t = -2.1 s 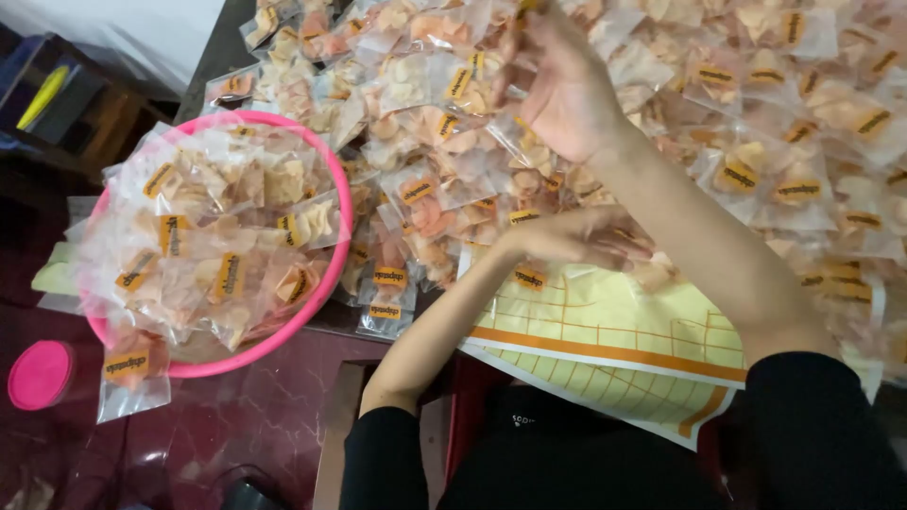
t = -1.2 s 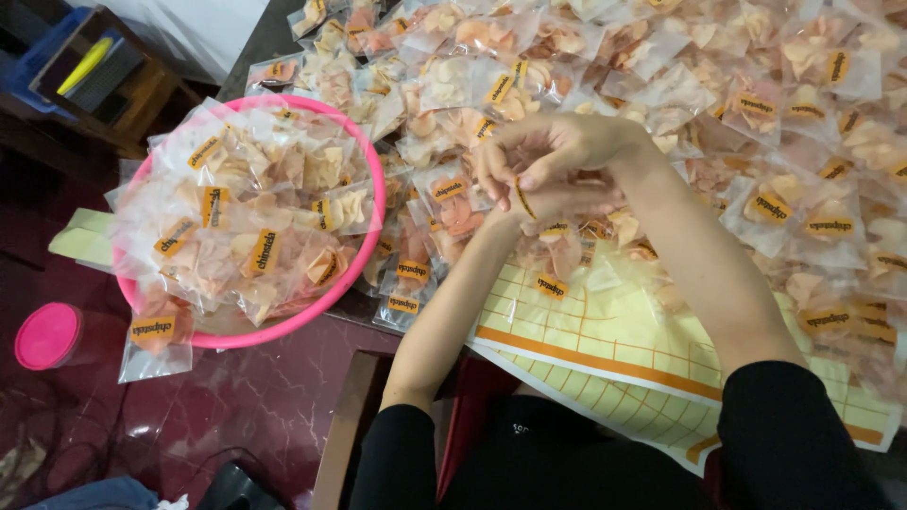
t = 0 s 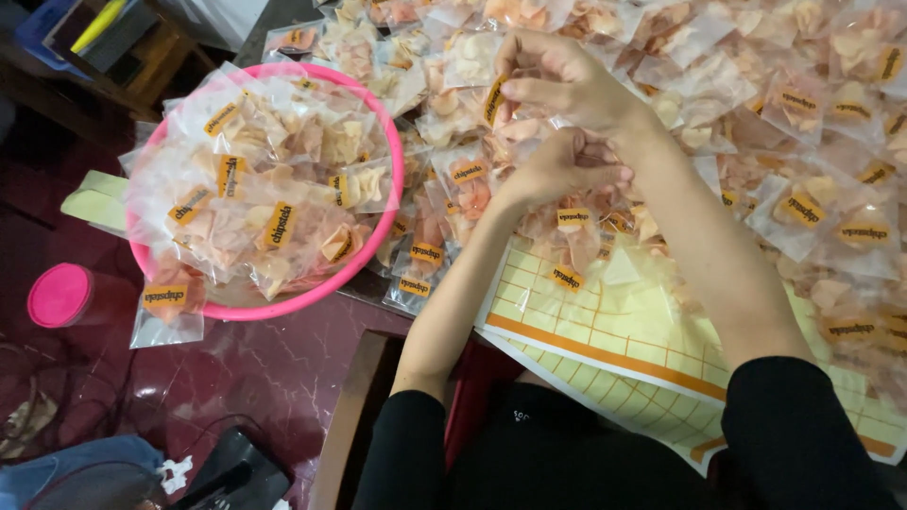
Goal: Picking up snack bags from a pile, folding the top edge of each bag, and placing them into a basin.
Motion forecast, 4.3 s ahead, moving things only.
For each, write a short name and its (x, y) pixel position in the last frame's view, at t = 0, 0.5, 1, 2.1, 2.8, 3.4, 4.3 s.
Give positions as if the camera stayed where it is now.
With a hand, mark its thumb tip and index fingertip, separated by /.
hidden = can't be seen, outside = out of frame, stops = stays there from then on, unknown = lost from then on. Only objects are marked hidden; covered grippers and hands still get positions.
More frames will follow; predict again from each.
yellow chipstela sticker: (495, 99) (530, 86) (518, 58) outside outside outside outside
left hand: (629, 177)/(632, 167) (621, 179)/(625, 175) (545, 97)/(539, 107) (491, 75)/(434, 36) (526, 90)/(525, 36) (621, 113)/(627, 123) (717, 21)/outside
right hand: (501, 90)/(504, 87) (533, 85)/(535, 81) (527, 64)/(533, 46) (516, 12)/outside (713, 48)/outside (757, 78)/outside (806, 19)/outside

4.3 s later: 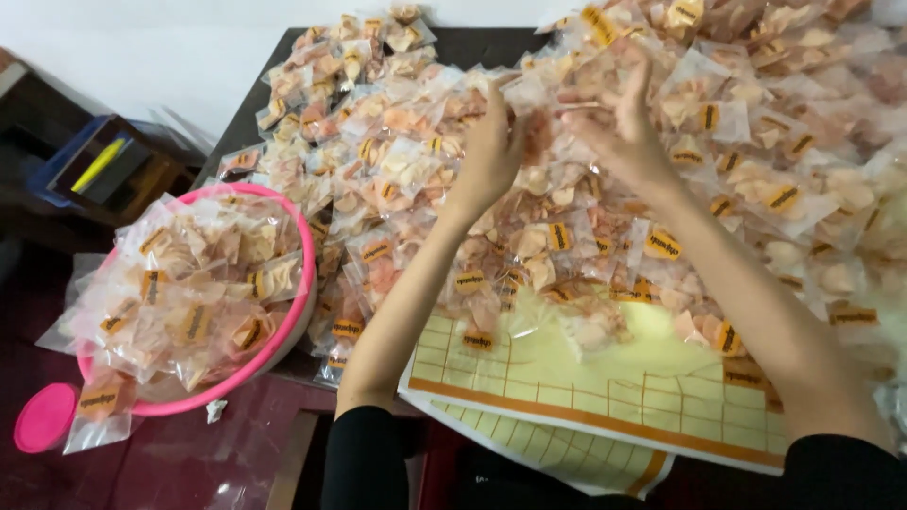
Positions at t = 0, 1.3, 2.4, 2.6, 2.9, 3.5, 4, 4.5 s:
yellow chipstela sticker: (598, 24) (628, 181) (651, 208) (651, 205) (650, 198) stops
clear bag of orange chips: (530, 130) (573, 240) (581, 248) (578, 251) (582, 250) (586, 245) (578, 244) (579, 245)
left hand: (522, 120)/(519, 81) (588, 254)/(590, 237) (599, 271)/(577, 239) (602, 272)/(582, 238) (604, 276)/(587, 237) (601, 273)/(585, 211) (598, 265)/(593, 223) (599, 266)/(593, 223)
right hand: (566, 116)/(621, 40) (594, 257)/(634, 199) (599, 257)/(668, 213) (598, 258)/(665, 215) (607, 252)/(668, 208) (617, 246)/(674, 215) (604, 248)/(660, 209) (603, 251)/(668, 210)

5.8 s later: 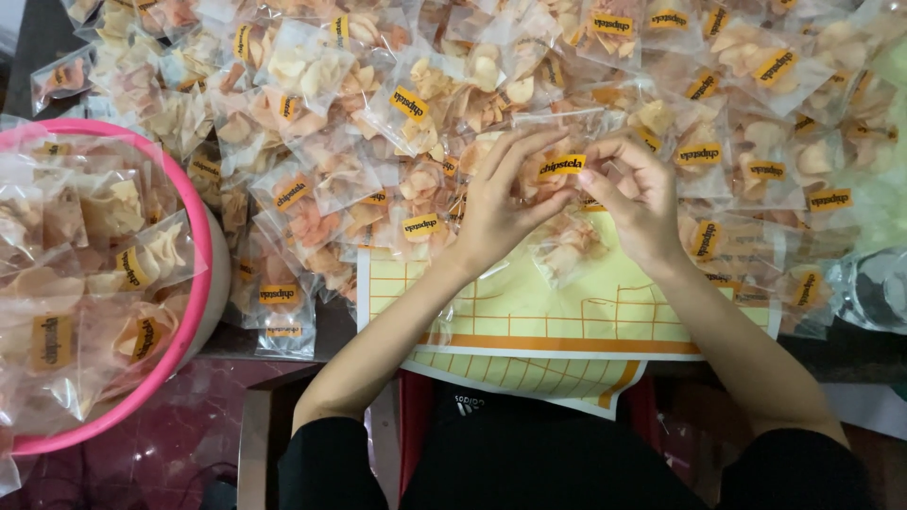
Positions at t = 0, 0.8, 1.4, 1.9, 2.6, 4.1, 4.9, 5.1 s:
clear bag of orange chips: (553, 164) (555, 163) (555, 160) (555, 156) (565, 173) (555, 177) (561, 181) (561, 185)
left hand: (578, 186)/(563, 132) (545, 173)/(560, 126) (532, 162)/(558, 125) (529, 161)/(559, 125) (551, 178)/(585, 150) (572, 178)/(569, 144) (561, 177)/(582, 153) (565, 179)/(585, 156)
right hand: (582, 169)/(583, 164) (593, 162)/(577, 165) (590, 162)/(576, 165) (572, 175)/(589, 144) (583, 171)/(638, 118) (577, 181)/(604, 145) (567, 188)/(596, 146) (573, 182)/(596, 147)

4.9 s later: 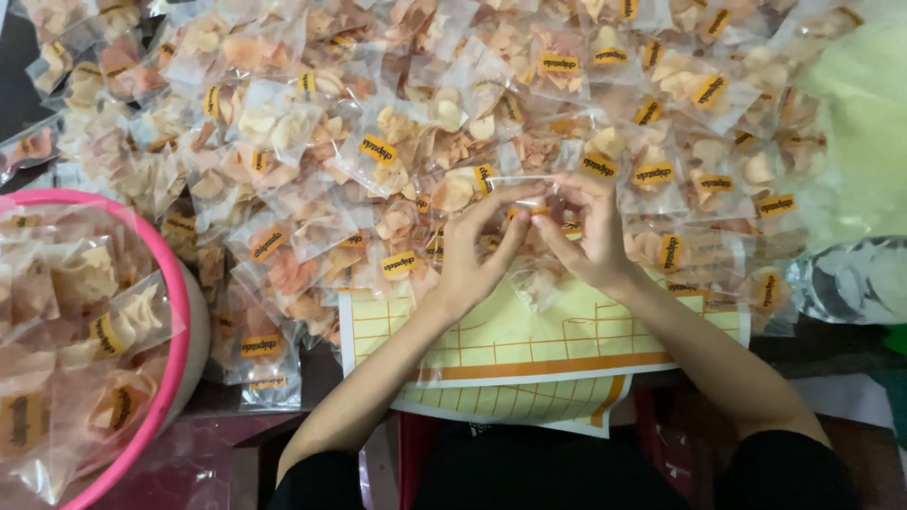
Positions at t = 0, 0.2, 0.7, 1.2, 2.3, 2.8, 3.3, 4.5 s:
left hand: (528, 212)/(544, 188) (531, 213)/(547, 191) (545, 223)/(548, 195) (512, 206)/(542, 191) (546, 233)/(546, 193) (531, 218)/(549, 184) (510, 214)/(547, 175) (526, 218)/(555, 184)
right hand: (537, 219)/(559, 179) (541, 213)/(558, 180) (558, 214)/(561, 189) (555, 214)/(536, 199) (562, 218)/(560, 194) (554, 217)/(565, 182) (560, 212)/(558, 185) (541, 226)/(550, 192)

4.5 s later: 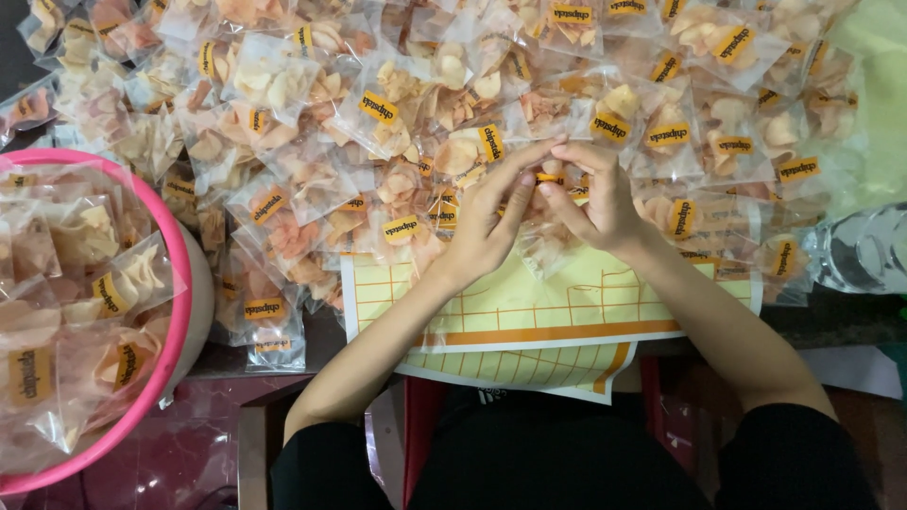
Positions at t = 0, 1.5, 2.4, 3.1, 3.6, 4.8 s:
yellow chipstela sticker: (548, 178) (542, 189) (538, 179) (485, 131) (484, 137) (501, 176)
clear bag of orange chips: (547, 183) (542, 190) (539, 181) (485, 133) (484, 139) (496, 174)
left hand: (531, 175)/(561, 137) (534, 179)/(560, 144) (540, 181)/(554, 135) (484, 136)/(477, 93) (489, 148)/(468, 100) (485, 182)/(504, 152)
right hand: (547, 186)/(557, 149) (552, 191)/(557, 165) (544, 185)/(556, 142) (537, 189)/(542, 158) (520, 224)/(503, 216) (521, 200)/(507, 203)

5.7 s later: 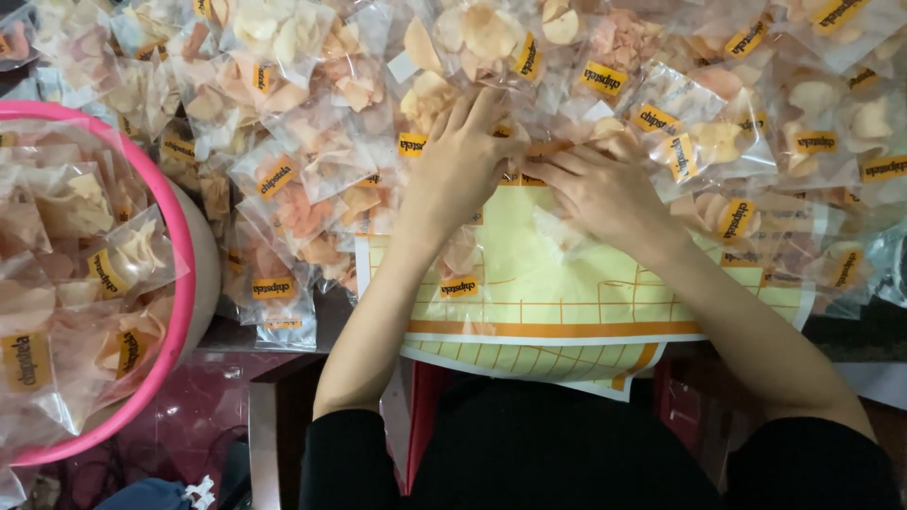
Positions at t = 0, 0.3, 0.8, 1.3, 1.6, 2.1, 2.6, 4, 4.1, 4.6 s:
right hand: (556, 185)/(523, 163) (556, 189)/(524, 168) (563, 182)/(528, 166) (552, 182)/(527, 180) (560, 167)/(531, 179) (546, 177)/(530, 179) (544, 173)/(527, 184) (519, 189)/(529, 170) (522, 186)/(530, 170) (520, 182)/(530, 168)

